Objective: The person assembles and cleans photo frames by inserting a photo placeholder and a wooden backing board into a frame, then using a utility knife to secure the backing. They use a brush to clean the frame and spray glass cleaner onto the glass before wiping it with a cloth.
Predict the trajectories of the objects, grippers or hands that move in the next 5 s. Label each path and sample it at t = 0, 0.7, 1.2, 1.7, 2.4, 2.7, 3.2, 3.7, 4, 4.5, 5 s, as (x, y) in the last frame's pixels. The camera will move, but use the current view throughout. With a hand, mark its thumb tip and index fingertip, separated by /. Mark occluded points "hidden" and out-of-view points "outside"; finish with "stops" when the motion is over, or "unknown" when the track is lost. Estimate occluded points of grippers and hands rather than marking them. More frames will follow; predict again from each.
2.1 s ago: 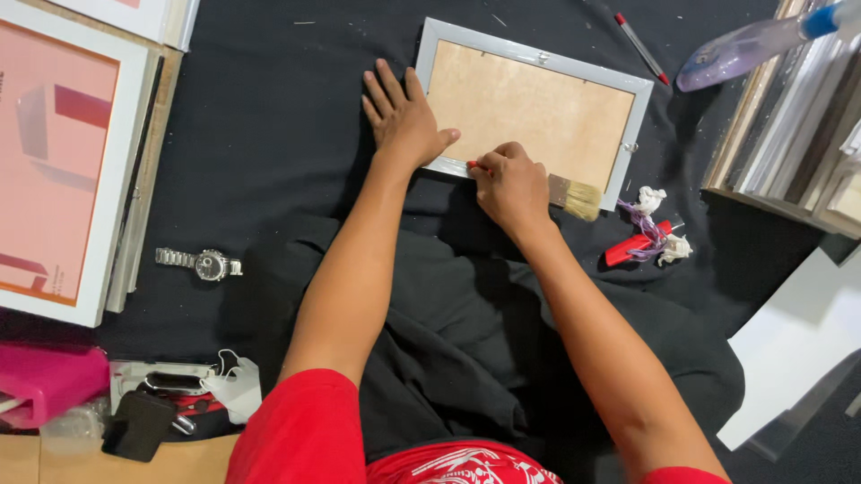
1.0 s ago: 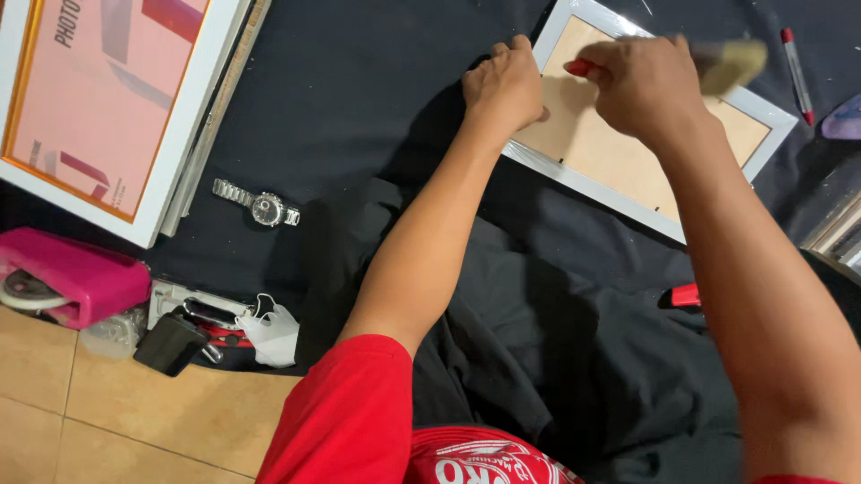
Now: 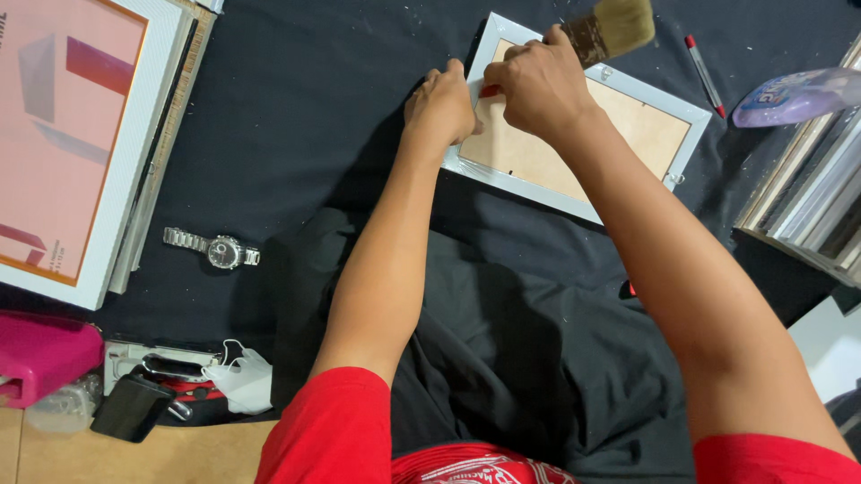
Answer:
gold-edged photo frame with wooden backing: (576, 121) (581, 127) (573, 127) (571, 130) (572, 132) stops
paintbrush with red-tipped handle: (576, 46) (654, 111) (653, 73) (614, 131) (750, 129) (747, 133) (716, 156) (681, 258) (651, 252) (655, 248) (697, 217)
left hand: (480, 129)/(458, 77) (522, 108)/(509, 66) (528, 146)/(529, 75) (528, 147)/(528, 78) (566, 194)/(577, 138) (554, 202)/(577, 137) (549, 208)/(575, 136) (564, 186)/(570, 132) (554, 191)/(569, 133) (550, 195)/(567, 133) (553, 163)/(561, 106)
right hand: (504, 86)/(494, 90) (586, 79)/(570, 67) (585, 58)/(556, 56) (562, 93)/(555, 76) (681, 106)/(663, 99) (680, 106)/(656, 101) (646, 129)/(642, 113) (689, 191)/(692, 178) (667, 191)/(671, 181) (665, 189)/(662, 185) (688, 191)/(701, 177)

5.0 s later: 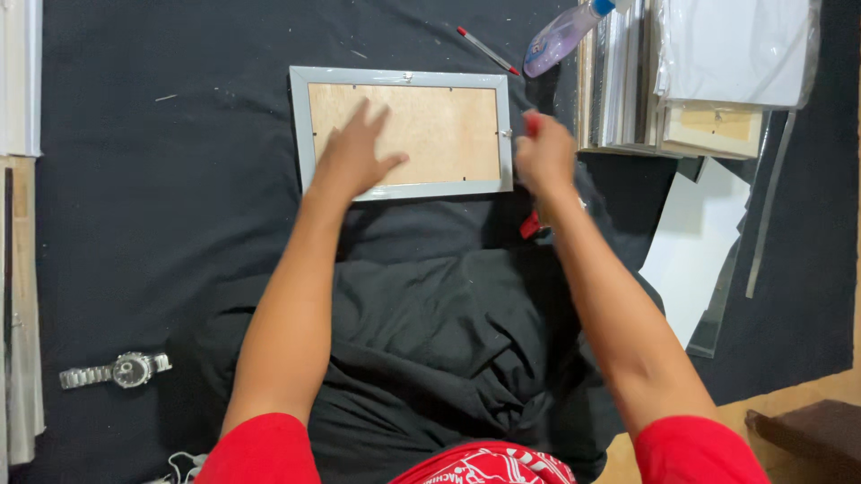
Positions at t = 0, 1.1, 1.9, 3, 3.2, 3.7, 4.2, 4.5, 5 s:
paintbrush with red-tipped handle: (541, 155) (416, 146) (414, 135) (332, 78) (401, 96) (506, 79) (372, 56) (381, 71) (399, 170)
left hand: (401, 159)/(385, 112) (312, 155)/(293, 139) (309, 128)/(280, 139) (331, 138)/(293, 126) (326, 140)/(287, 128) (328, 141)/(283, 123) (324, 141)/(288, 124) (326, 139)/(287, 126) (325, 111)/(287, 127)
right hand: (523, 138)/(527, 123) (431, 151)/(424, 147) (430, 131)/(426, 132) (342, 72)/(338, 80) (419, 84)/(413, 94) (516, 71)/(515, 79) (383, 40)/(381, 48) (393, 58)/(391, 65) (389, 193)/(388, 186)

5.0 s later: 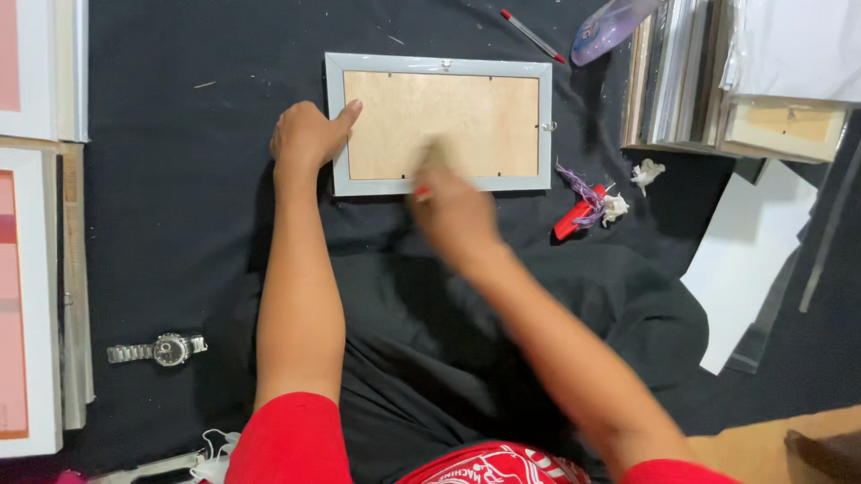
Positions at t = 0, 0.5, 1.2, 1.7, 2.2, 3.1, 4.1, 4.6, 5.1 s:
gold-edged photo frame with wooden backing: (440, 125) (440, 129) (426, 130) (459, 113) (482, 93) (437, 124) (432, 130) stops
paintbrush with red-tipped handle: (430, 172) (599, 159) (573, 185) (588, 168) (602, 177) (545, 150) (604, 155) (594, 169) (406, 176)
left hand: (358, 110)/(319, 123) (360, 109)/(320, 127) (333, 100)/(306, 127) (331, 96)/(309, 106) (340, 90)/(322, 95) (330, 124)/(307, 137) (338, 103)/(272, 71) (334, 101)/(271, 71) (310, 125)/(292, 129)
right hand: (419, 196)/(419, 188) (599, 158)/(596, 166) (558, 122)/(565, 124) (567, 114)/(575, 118) (591, 100)/(595, 82) (540, 141)/(529, 134) (627, 179)/(624, 167) (601, 196)/(609, 183) (424, 172)/(418, 170)

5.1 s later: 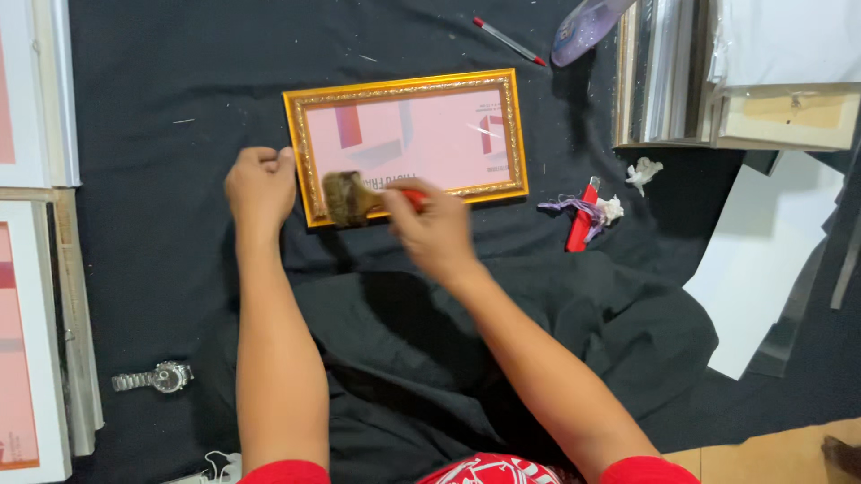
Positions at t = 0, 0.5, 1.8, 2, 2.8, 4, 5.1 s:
paintbrush with red-tipped handle: (373, 200) (548, 209) (540, 195) (478, 163) (364, 143) (584, 179) (564, 161)
purple glass cleaner spray bottle: (588, 27) (588, 27) (588, 27) (588, 27) (588, 27) (588, 27) (477, 144)
left hand: (288, 151)/(272, 156) (315, 132)/(298, 157) (300, 133)/(292, 149) (297, 119)/(228, 102) (290, 126)/(239, 109) (306, 124)/(238, 108) (302, 124)/(235, 110)
right hand: (390, 195)/(385, 193) (559, 149)/(550, 153) (534, 142)/(533, 160) (508, 116)/(491, 138) (365, 135)/(365, 131) (606, 135)/(607, 151) (421, 159)/(434, 142)

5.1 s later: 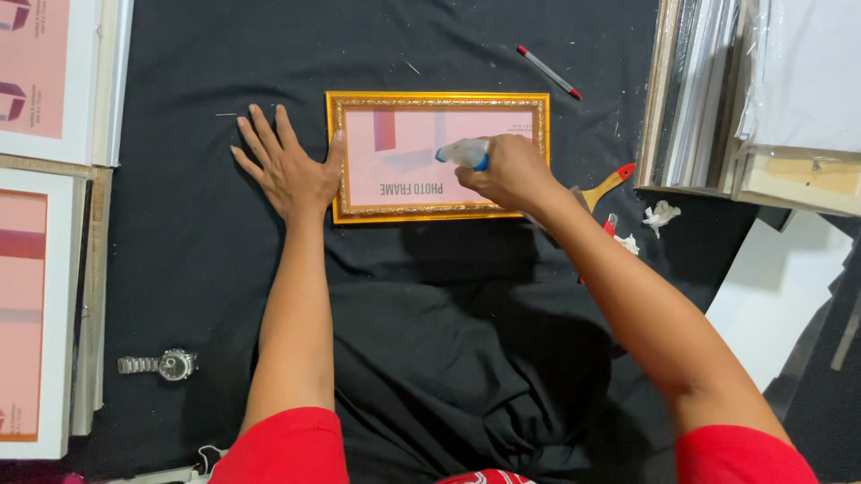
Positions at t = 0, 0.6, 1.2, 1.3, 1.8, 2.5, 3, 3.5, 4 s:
purple glass cleaner spray bottle: (504, 168) (583, 174) (650, 115) stops
small white wiping cloth: outside outside outside outside outside (519, 129) (418, 172) (365, 173) (424, 110)
left hand: (341, 130)/(278, 109) (340, 128)/(278, 107) (346, 142)/(309, 124) (343, 134)/(311, 130) (342, 131)/(316, 131) (339, 152)/(324, 145) (340, 156)/(322, 149) (341, 157)/(321, 154) (337, 155)/(318, 145)
right hand: (453, 177)/(466, 162) (532, 152)/(551, 147) (674, 69)/(684, 76) (668, 82)/(675, 96) outside (518, 136)/(520, 131) (400, 206)/(406, 175) (349, 209)/(360, 174) (408, 155)/(416, 118)

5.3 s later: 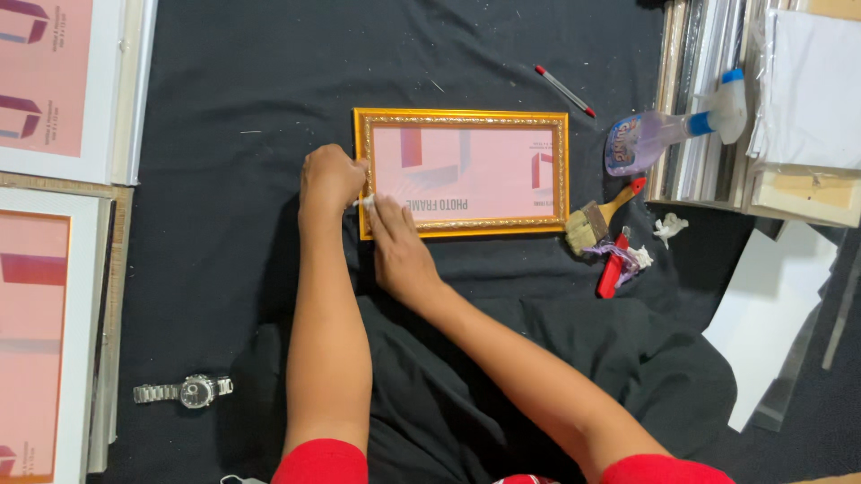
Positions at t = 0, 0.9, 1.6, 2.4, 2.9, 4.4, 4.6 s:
small white wiping cloth: (369, 203) (406, 191) (374, 220) (406, 216) (562, 206) (401, 275) (488, 278)
left hand: (363, 160)/(346, 167) (376, 162)/(342, 157) (376, 166)/(344, 162) (374, 164)/(343, 159) (372, 168)/(343, 156) (353, 151)/(334, 151) (371, 160)/(343, 163)
right hand: (382, 246)/(369, 208) (398, 231)/(394, 194) (376, 258)/(373, 223) (418, 262)/(402, 226) (562, 229)/(552, 213) (407, 285)/(405, 281) (494, 276)/(493, 265)

